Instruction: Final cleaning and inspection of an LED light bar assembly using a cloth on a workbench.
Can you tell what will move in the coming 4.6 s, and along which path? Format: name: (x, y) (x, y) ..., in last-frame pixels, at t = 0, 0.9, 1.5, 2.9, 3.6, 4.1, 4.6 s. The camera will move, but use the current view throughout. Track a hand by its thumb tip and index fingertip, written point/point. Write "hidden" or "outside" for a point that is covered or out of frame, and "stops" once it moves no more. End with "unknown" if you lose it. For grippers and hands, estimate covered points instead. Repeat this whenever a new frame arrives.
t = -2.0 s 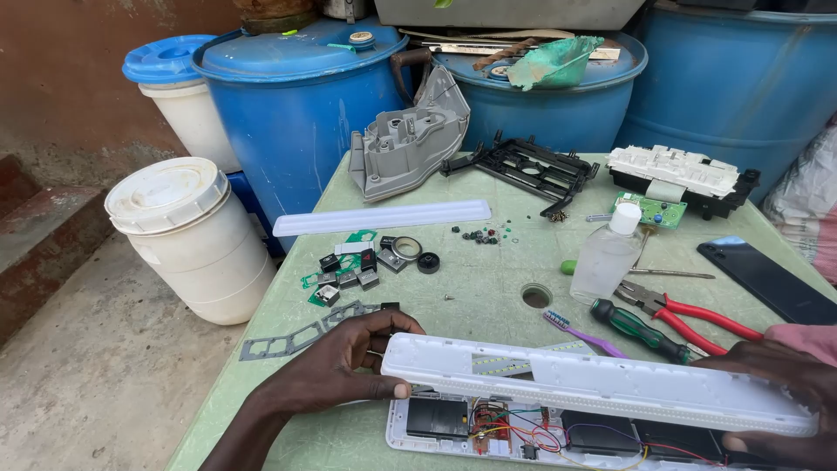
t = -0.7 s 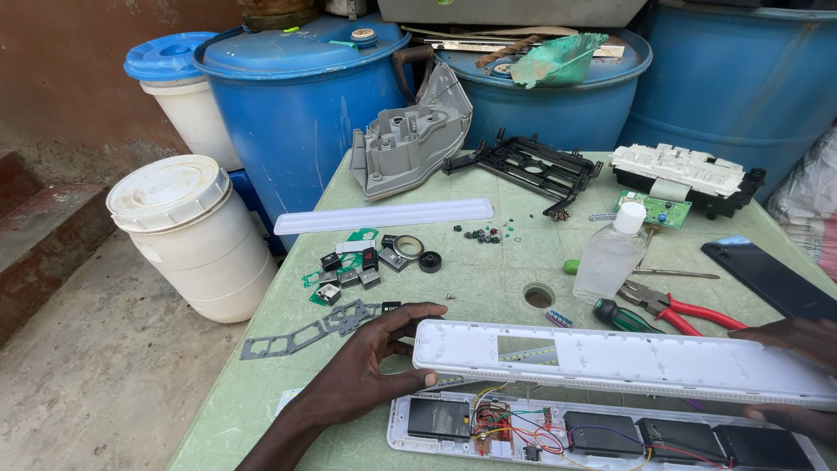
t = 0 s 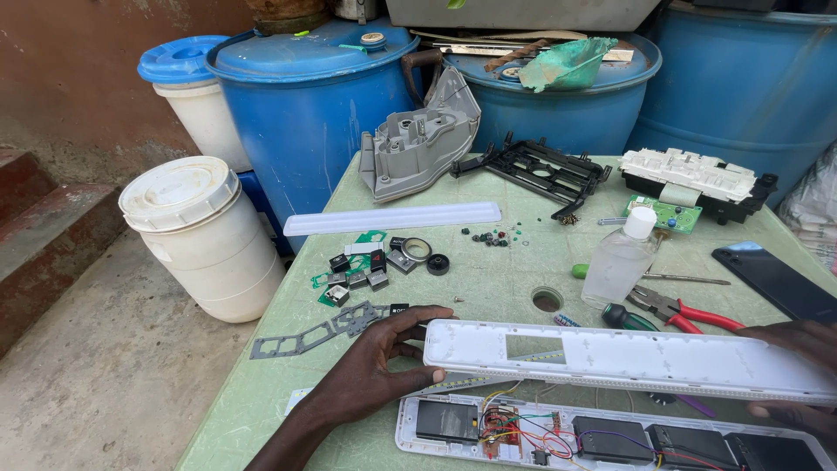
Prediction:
white plastic light housing cover: (628, 360) (554, 293) (552, 299) (434, 157) (623, 314) (601, 318) (637, 336)
LED strip board: (534, 353) (534, 353) (400, 400) (444, 309) (349, 316) (330, 368) (362, 366)
left hand: (445, 373)/(453, 315) (405, 344)/(401, 282) (396, 346)/(394, 289) (299, 312)/(327, 272) (444, 363)/(440, 283) (421, 380)/(421, 294) (320, 370)/(349, 338)
right hand: (744, 403)/(741, 334) (744, 342)/(759, 329) (544, 385)/(524, 350) (604, 324)/(582, 310) (534, 371)/(532, 327) (625, 297)/(615, 293) (672, 333)/(651, 325)

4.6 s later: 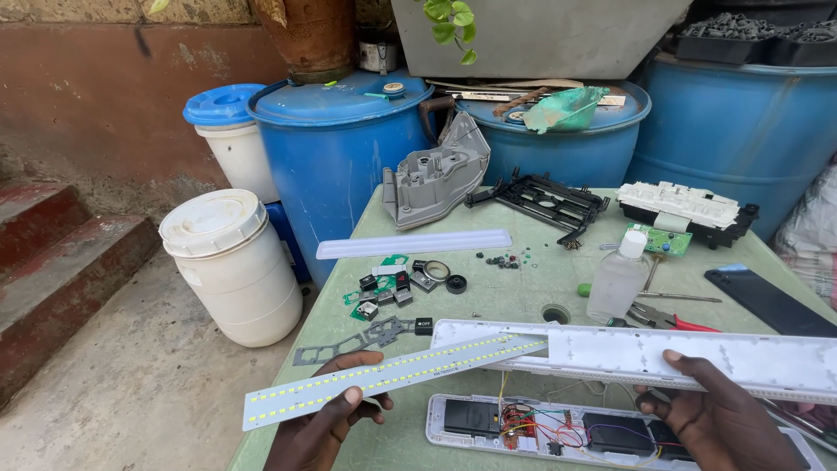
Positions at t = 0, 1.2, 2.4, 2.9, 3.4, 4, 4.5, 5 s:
white plastic light housing cover: (634, 356) (625, 366) (627, 369) (636, 380) (644, 369) (668, 378) (673, 392) (668, 390)
LED strip board: (399, 373) (384, 385) (383, 377) (387, 381) (460, 368) (491, 381) (496, 384) (487, 377)
left hand: (355, 382)/(377, 357) (299, 387)/(333, 377) (295, 380)/(321, 378) (298, 384)/(316, 384) (362, 374)/(369, 380) (413, 373)/(414, 375) (413, 369)/(407, 367) (413, 359)/(417, 362)
right hand: (664, 352)/(646, 346) (668, 358)/(665, 354) (653, 360)/(656, 353) (665, 374)/(689, 361) (689, 357)/(684, 348) (713, 367)/(693, 365) (703, 388)/(683, 383) (725, 382)/(694, 375)

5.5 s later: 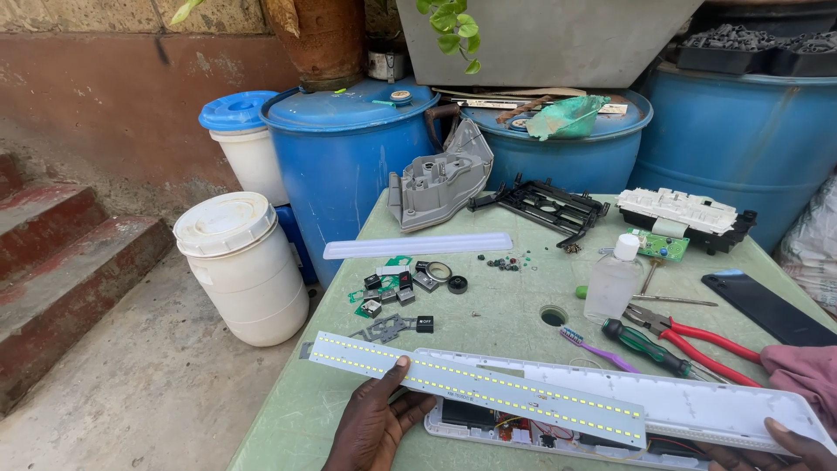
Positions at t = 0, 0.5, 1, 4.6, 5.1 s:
white plastic light housing cover: (621, 392) (624, 406) (624, 421) (570, 449) (560, 447)
LED strip board: (473, 386) (477, 391) (467, 398) (568, 428) (555, 431)
left hand: (403, 358)/(409, 360) (407, 367)/(415, 371) (415, 373)/(413, 353) (423, 445)/(428, 377) (418, 435)/(426, 375)
right hand: (772, 407)/(733, 429) (767, 428)/(773, 388) (763, 457)/(789, 437) unknown

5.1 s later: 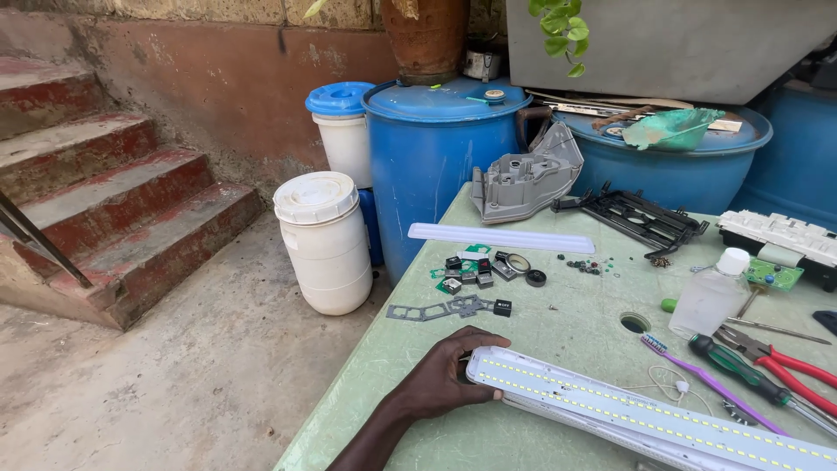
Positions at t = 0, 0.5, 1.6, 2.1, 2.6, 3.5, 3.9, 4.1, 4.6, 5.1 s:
white plastic light housing cover: (647, 432) (675, 450) (684, 396) (654, 368) (643, 364) (598, 353) (568, 340) (570, 345) stops
LED strip board: (643, 416) (664, 421) (681, 380) (656, 351) (639, 359) (595, 352) (616, 361) (600, 356) (586, 351) (585, 352)
left hand: (502, 395)/(513, 345) (499, 397)/(515, 352) (536, 363)/(548, 330) (538, 358)/(543, 321) (539, 347)/(541, 315) (536, 345)/(541, 307) (537, 346)/(538, 311) (534, 352)/(537, 322) (518, 337)/(524, 310) (519, 337)/(525, 308)

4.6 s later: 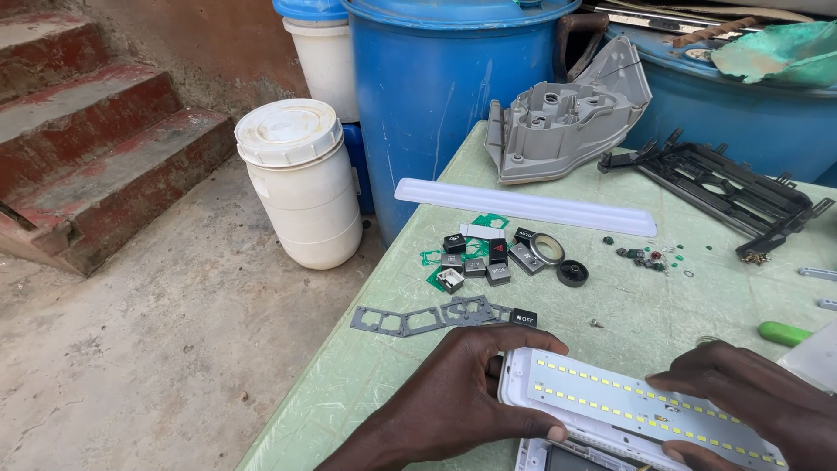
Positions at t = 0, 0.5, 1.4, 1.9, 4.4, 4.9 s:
white plastic light housing cover: (654, 425) (656, 427) (658, 425) (752, 453) hidden (681, 417)
LED strip board: (657, 416) (657, 420) (658, 422) (743, 446) hidden (682, 415)
left hand: (565, 436)/(571, 365) (567, 438)/(573, 361) (536, 373)/(566, 358) (536, 367)/(554, 353) unknown
right hand: (670, 441)/(646, 379) (666, 451)/(641, 390) (662, 447)/(635, 383) (769, 466)/(739, 352) outside outside

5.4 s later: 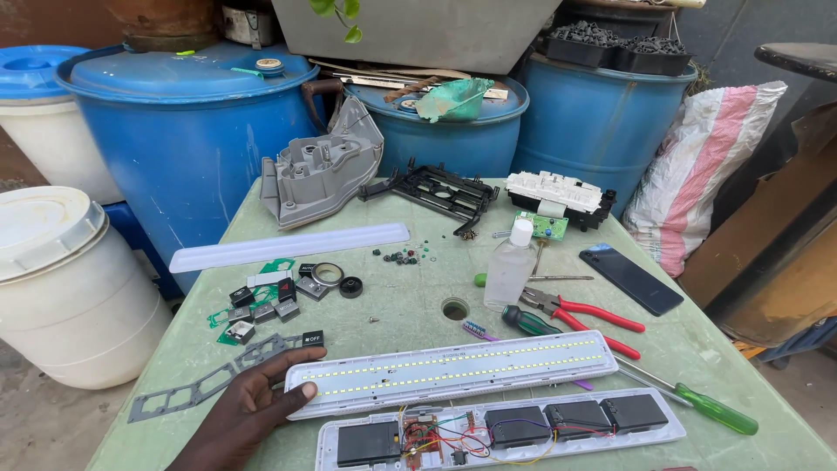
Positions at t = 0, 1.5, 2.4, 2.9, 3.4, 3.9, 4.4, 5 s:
white plastic light housing cover: (451, 370) (439, 379) (430, 380) (435, 380) (437, 380) stops
LED strip board: (451, 369) (436, 378) (430, 379) (436, 379) (437, 378) stops
pink cloth: hidden (594, 354) (631, 355) (636, 360) (675, 378) (672, 381) stops
left hand: (314, 383)/(330, 350) (322, 431)/(329, 369) (315, 431)/(321, 370) (315, 428)/(320, 368) stops
right hand: (739, 338)/(744, 336) (501, 372)/(504, 380) (551, 369)/(529, 367) (552, 366)/(561, 376) (641, 334)/(625, 324) (608, 362)/(588, 363) (601, 349)/(604, 366) (623, 361)/(598, 366)

